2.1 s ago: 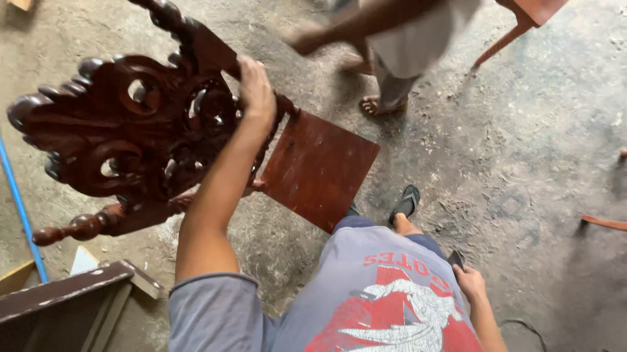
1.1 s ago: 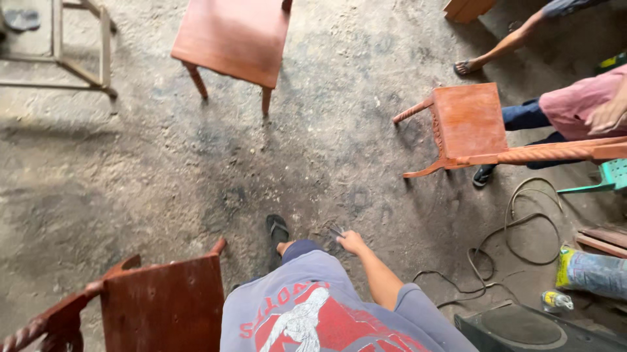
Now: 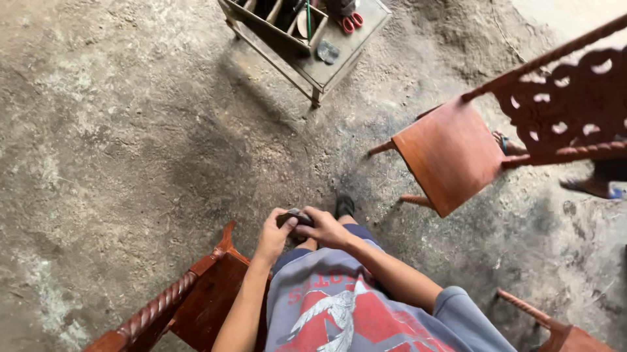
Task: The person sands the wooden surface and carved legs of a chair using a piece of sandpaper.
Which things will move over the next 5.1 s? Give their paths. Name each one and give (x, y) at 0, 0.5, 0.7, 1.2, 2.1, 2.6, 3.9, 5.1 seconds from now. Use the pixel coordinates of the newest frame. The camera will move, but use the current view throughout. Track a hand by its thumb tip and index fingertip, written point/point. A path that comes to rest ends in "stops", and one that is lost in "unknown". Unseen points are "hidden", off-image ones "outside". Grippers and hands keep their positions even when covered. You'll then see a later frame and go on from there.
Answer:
small flat metal scraper: (292, 219) (236, 269) (240, 271) hidden hidden hidden hidden (124, 210)
folded gray and yellow sandpaper: (327, 52) (327, 52) (324, 60) (309, 169) (334, 234) (401, 249) (233, 188) (199, 197)
left hand: (293, 218)/(291, 216) (233, 262)/(227, 252) (240, 259)/(243, 256) (274, 199)/(255, 187) (331, 250)/(330, 245) (403, 258)/(396, 249) (158, 201)/(88, 203) (156, 190)/(80, 199)
right hand: (297, 228)/(301, 220) (320, 67)/(327, 62) (323, 57)/(334, 40) (305, 167)/(303, 163) (358, 250)/(344, 238) (430, 249)/(417, 255) (228, 192)/(219, 184) (194, 196)/(186, 181)

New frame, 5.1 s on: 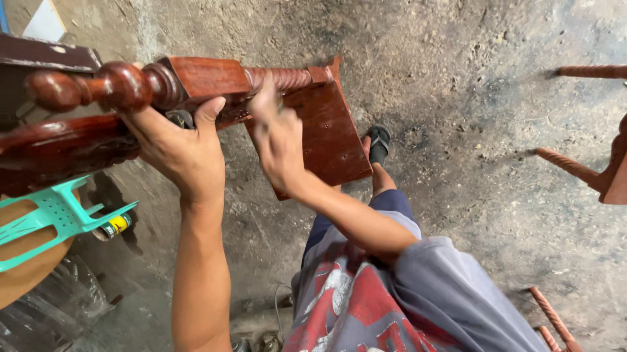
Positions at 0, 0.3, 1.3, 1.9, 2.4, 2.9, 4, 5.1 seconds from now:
small flat metal scraper: (179, 119) (184, 115) (185, 118) (180, 119) (269, 135) (274, 103) (276, 86) (288, 89)
folded gray and yellow sandpaper: (266, 101) (275, 69) (269, 100) (301, 60) (341, 79) (312, 52) (315, 50) (324, 44)
left hand: (225, 105)/(127, 81) (228, 99)/(131, 76) (230, 105)/(131, 82) (230, 106)/(129, 85) (281, 121)/(248, 107) (279, 67)/(258, 56) (282, 59)/(262, 50) (293, 62)/(273, 50)
right hand: (264, 117)/(263, 95) (278, 90)/(278, 82) (275, 126)/(263, 108) (296, 79)/(295, 60) (341, 87)/(332, 89) (303, 66)/(302, 46) (314, 67)/(312, 70) (319, 62)/(315, 47)

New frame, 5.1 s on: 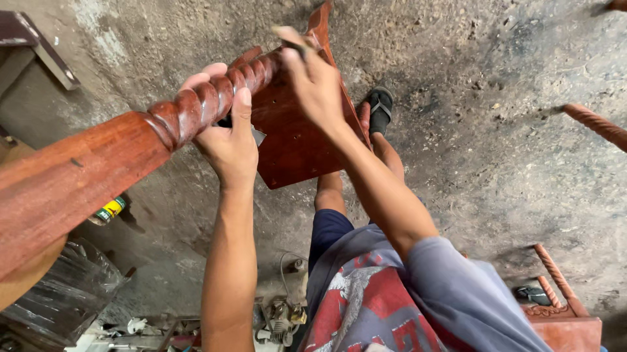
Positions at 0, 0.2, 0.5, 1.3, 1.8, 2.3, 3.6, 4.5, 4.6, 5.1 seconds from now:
small flat metal scraper: (243, 129) (244, 124) (247, 129) (270, 130) (273, 134) (277, 133) hidden hidden hidden (194, 314)
folded gray and yellow sandpaper: (292, 43) (268, 127) (283, 94) (273, 103) (313, 105) (303, 81) (351, 63) (303, 269) (298, 268) (228, 315)
left hand: (244, 90)/(212, 75) (245, 88)/(210, 72) (248, 87)/(219, 72) (268, 86)/(243, 69) (272, 88)/(236, 71) (273, 90)/(237, 74) (277, 97)/(238, 72) (290, 271)/(289, 256) (286, 270)/(286, 260) (207, 320)/(210, 303)
right hand: (287, 70)/(280, 47) (278, 121)/(272, 99) (270, 121)/(265, 96) (263, 112)/(265, 96) (294, 126)/(306, 99) (273, 111)/(299, 81) (344, 82)/(352, 47) (312, 271)/(301, 256) (306, 276)/(297, 260) (225, 324)/(216, 301)

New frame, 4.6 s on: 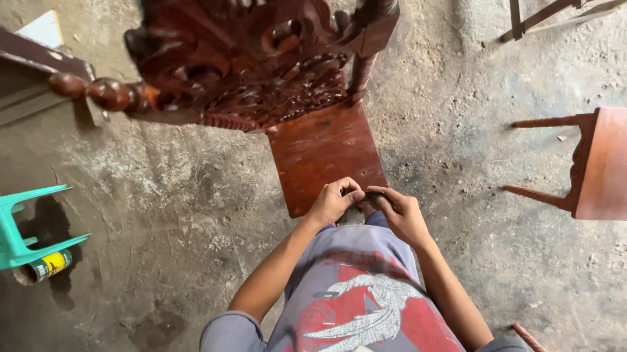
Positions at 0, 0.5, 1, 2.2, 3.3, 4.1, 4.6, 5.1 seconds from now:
small flat metal scraper: hidden (284, 216) (220, 230) (284, 141) hidden hidden (356, 167) (369, 178)
folded gray and yellow sandpaper: (371, 198) (315, 216) (270, 214) (323, 137) (365, 165) (380, 175) (397, 195) (389, 211)
left hand: (363, 196)/(360, 196) (300, 213)/(299, 211) (240, 223)/(237, 208) (311, 128)/(316, 117) (352, 148)/(355, 139) (369, 161)/(378, 152) (376, 165)/(376, 162) (384, 166)/(381, 165)
right hand: (378, 201)/(371, 191) (315, 217)/(303, 211) (272, 217)/(264, 205) (309, 129)/(323, 121) (360, 165)/(384, 156) (375, 165)/(402, 162) (384, 194)/(401, 186) (387, 200)/(401, 192)

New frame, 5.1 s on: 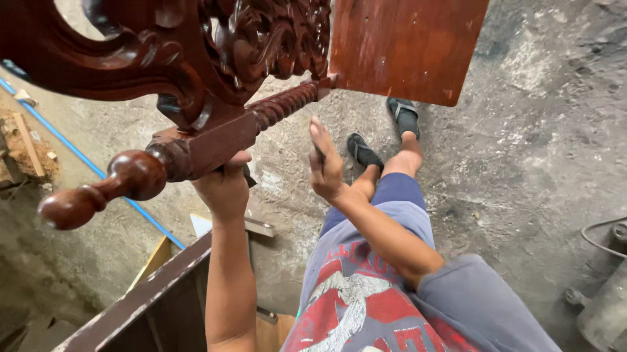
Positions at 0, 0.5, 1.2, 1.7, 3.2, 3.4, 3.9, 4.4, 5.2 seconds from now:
small flat metal scraper: (247, 176) (244, 172) (276, 163) (274, 165) (300, 198) (275, 189) (289, 189) (292, 190) hidden
folded gray and yellow sandpaper: (317, 149) (255, 105) (290, 125) (294, 110) (317, 178) (330, 154) (313, 134) (320, 155) (333, 122)
left hand: (243, 147)/(239, 152) (238, 146)/(236, 148) (281, 136)/(274, 131) (275, 148)/(248, 128) (315, 185)/(305, 175) (289, 177)/(275, 165) (299, 167)/(271, 144) (299, 165)/(272, 144) (298, 158)/(267, 140)
right hand: (304, 142)/(300, 122) (269, 131)/(268, 102) (295, 135)/(295, 112) (295, 126)/(292, 101) (328, 203)/(320, 178) (328, 169)/(323, 147) (310, 153)/(313, 133) (323, 161)/(316, 142) (333, 139)/(330, 119)

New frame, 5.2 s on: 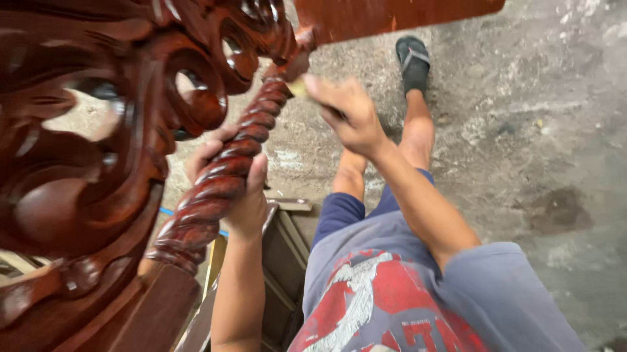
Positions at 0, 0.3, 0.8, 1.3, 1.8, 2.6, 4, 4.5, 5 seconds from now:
small flat metal scraper: hidden hidden (284, 187) (340, 171) hidden hidden hidden hidden hidden
folded gray and yellow sandpaper: (306, 91) (302, 141) (309, 102) hidden hidden outside (330, 56) (335, 45) (339, 35)
left hand: (267, 157)/(218, 146) (267, 157)/(226, 145) (282, 155)/(249, 138) (354, 162)/(342, 144) (317, 74)/(273, 29) (312, 68)/(277, 27) (325, 75)/(285, 38) (312, 67)/(276, 29) (310, 23)/(310, 36)
right hand: (312, 112)/(299, 90) (313, 146)/(290, 128) (318, 128)/(317, 105) (392, 81)/(392, 61) outside outside (327, 21)/(304, 7) unknown

